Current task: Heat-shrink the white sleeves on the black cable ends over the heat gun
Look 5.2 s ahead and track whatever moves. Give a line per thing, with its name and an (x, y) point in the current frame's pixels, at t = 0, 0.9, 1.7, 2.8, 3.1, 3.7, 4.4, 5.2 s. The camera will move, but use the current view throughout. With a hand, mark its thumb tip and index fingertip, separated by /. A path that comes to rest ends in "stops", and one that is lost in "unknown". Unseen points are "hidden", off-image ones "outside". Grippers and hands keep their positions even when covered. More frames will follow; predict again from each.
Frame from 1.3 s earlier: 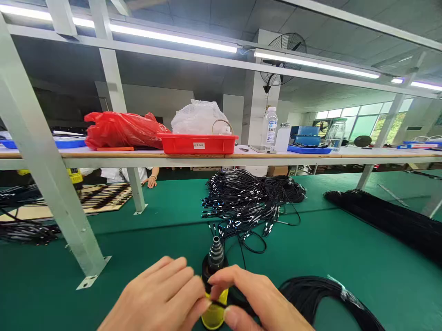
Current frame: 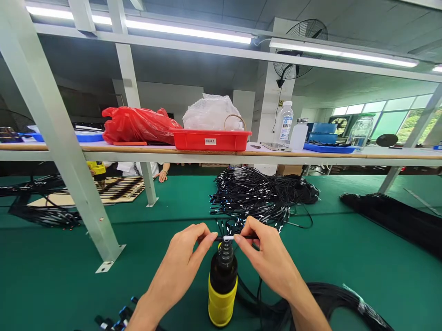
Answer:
black cable with white sleeve: (229, 238) (228, 236) (227, 235) (225, 235) (225, 238) (225, 242) (228, 239) outside
left hand: (217, 231)/(207, 251) (216, 233)/(212, 245) (217, 230)/(210, 249) (215, 232)/(210, 242) (212, 230)/(204, 253) (212, 229)/(201, 261) (214, 230)/(207, 257) (139, 329)/(155, 325)
right hand: (238, 234)/(247, 246) (238, 234)/(244, 243) (241, 235)/(237, 241) (240, 235)/(237, 243) (239, 235)/(240, 250) (240, 234)/(243, 257) (241, 229)/(246, 252) (263, 251)/(264, 240)

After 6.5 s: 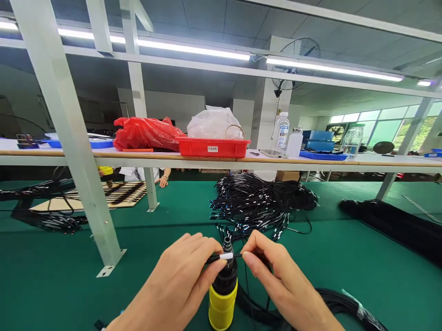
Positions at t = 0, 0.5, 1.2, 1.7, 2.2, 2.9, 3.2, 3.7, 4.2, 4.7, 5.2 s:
black cable with white sleeve: (227, 256) (228, 244) (228, 236) stops
left hand: (223, 263)/(224, 267) (214, 236)/(200, 262) (217, 229)/(207, 250) (218, 229)/(210, 247) (217, 228)/(209, 251) (217, 233)/(214, 243) (217, 234)/(214, 239) (217, 233)/(212, 246) (215, 235)/(214, 239) (214, 230)/(208, 251) (215, 230)/(209, 248)
right hand: (245, 252)/(247, 268) (239, 240)/(249, 250) (237, 235)/(246, 242) (237, 235)/(244, 243) (239, 232)/(240, 245) (239, 235)/(236, 241) (240, 236)/(237, 239) (239, 234)/(239, 243) (240, 235)/(238, 241) (240, 233)/(242, 253) (240, 233)/(242, 251)

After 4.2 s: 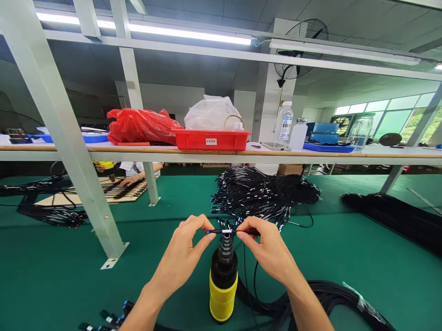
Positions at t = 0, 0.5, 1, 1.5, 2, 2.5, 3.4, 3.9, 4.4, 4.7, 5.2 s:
black cable with white sleeve: (227, 231) (226, 235) (226, 233) (227, 231) (234, 219) (166, 329) hidden hidden hidden hidden hidden
black cable with white sleeve: hidden hidden hidden hidden hidden hidden hidden (235, 250) (229, 240) (229, 235) (229, 232)
left hand: (214, 231)/(212, 236) (212, 227)/(206, 248) (214, 226)/(208, 244) (215, 228)/(211, 240) (210, 224)/(211, 225) (140, 322)/(157, 312) unknown
right hand: (240, 231)/(238, 238) (239, 229)/(242, 249) (239, 230)/(241, 248) (239, 230)/(243, 246) (245, 219)/(239, 227) (260, 250)/(259, 243) (253, 271)/(241, 247) (245, 246)/(253, 261) (238, 235)/(245, 247) (237, 232)/(244, 243) (237, 230)/(244, 240)

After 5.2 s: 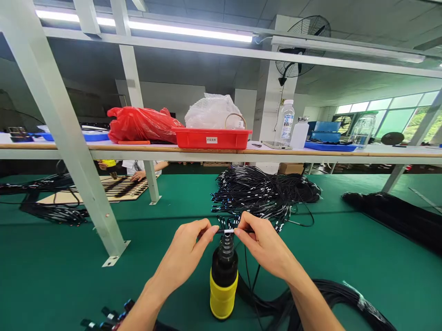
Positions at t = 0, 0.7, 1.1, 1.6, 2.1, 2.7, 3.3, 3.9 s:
left hand: (218, 225)/(207, 245) (216, 223)/(209, 245) (217, 224)/(209, 240) (216, 224)/(210, 246) (216, 228)/(212, 241) (214, 227)/(210, 241) (214, 227)/(211, 237) (216, 227)/(211, 244)
right hand: (238, 229)/(244, 238) (238, 230)/(237, 241) (238, 231)/(236, 238) (238, 230)/(235, 237) (238, 230)/(236, 237) (237, 229)/(238, 241) (237, 230)/(239, 240) (237, 229)/(241, 244)

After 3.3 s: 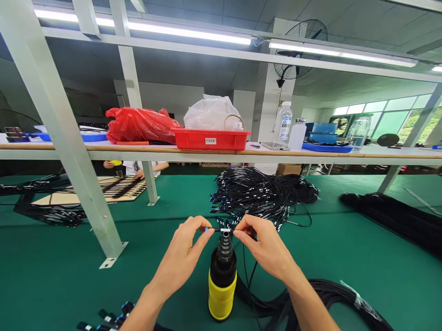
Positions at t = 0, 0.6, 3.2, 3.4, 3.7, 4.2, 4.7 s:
black cable with white sleeve: hidden hidden hidden (220, 287) (217, 256) (225, 245) (227, 234)
right hand: (235, 231)/(237, 240) (236, 229)/(240, 244) (269, 266)/(260, 250) (224, 310)/(212, 275) (241, 252)/(244, 269) (235, 240)/(244, 250) (235, 231)/(245, 238)

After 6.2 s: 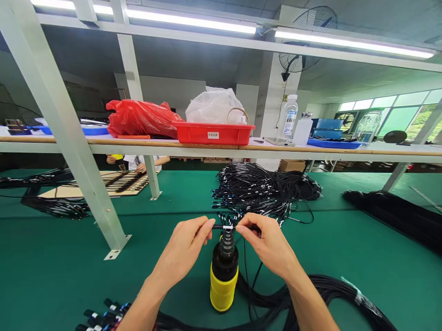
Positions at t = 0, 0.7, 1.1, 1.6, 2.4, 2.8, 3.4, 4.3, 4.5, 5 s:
black cable with white sleeve: (228, 227) (229, 227) (229, 225) (228, 226) (229, 228) (229, 230) (230, 226) (166, 321) hidden hidden
left hand: (215, 219)/(209, 242) (216, 224)/(215, 232) (217, 220)/(211, 239) (216, 226)/(215, 229) (216, 220)/(211, 241) (215, 220)/(206, 245) (216, 225)/(216, 228) (152, 320)/(159, 319) (149, 318)/(156, 313) unknown
right hand: (238, 225)/(239, 237) (240, 227)/(238, 232) (241, 224)/(239, 233) (241, 226)/(240, 230) (241, 223)/(246, 241) (241, 220)/(248, 244) (240, 221)/(245, 236) (261, 247)/(260, 240) (265, 249)/(262, 242) (274, 244)/(269, 236)

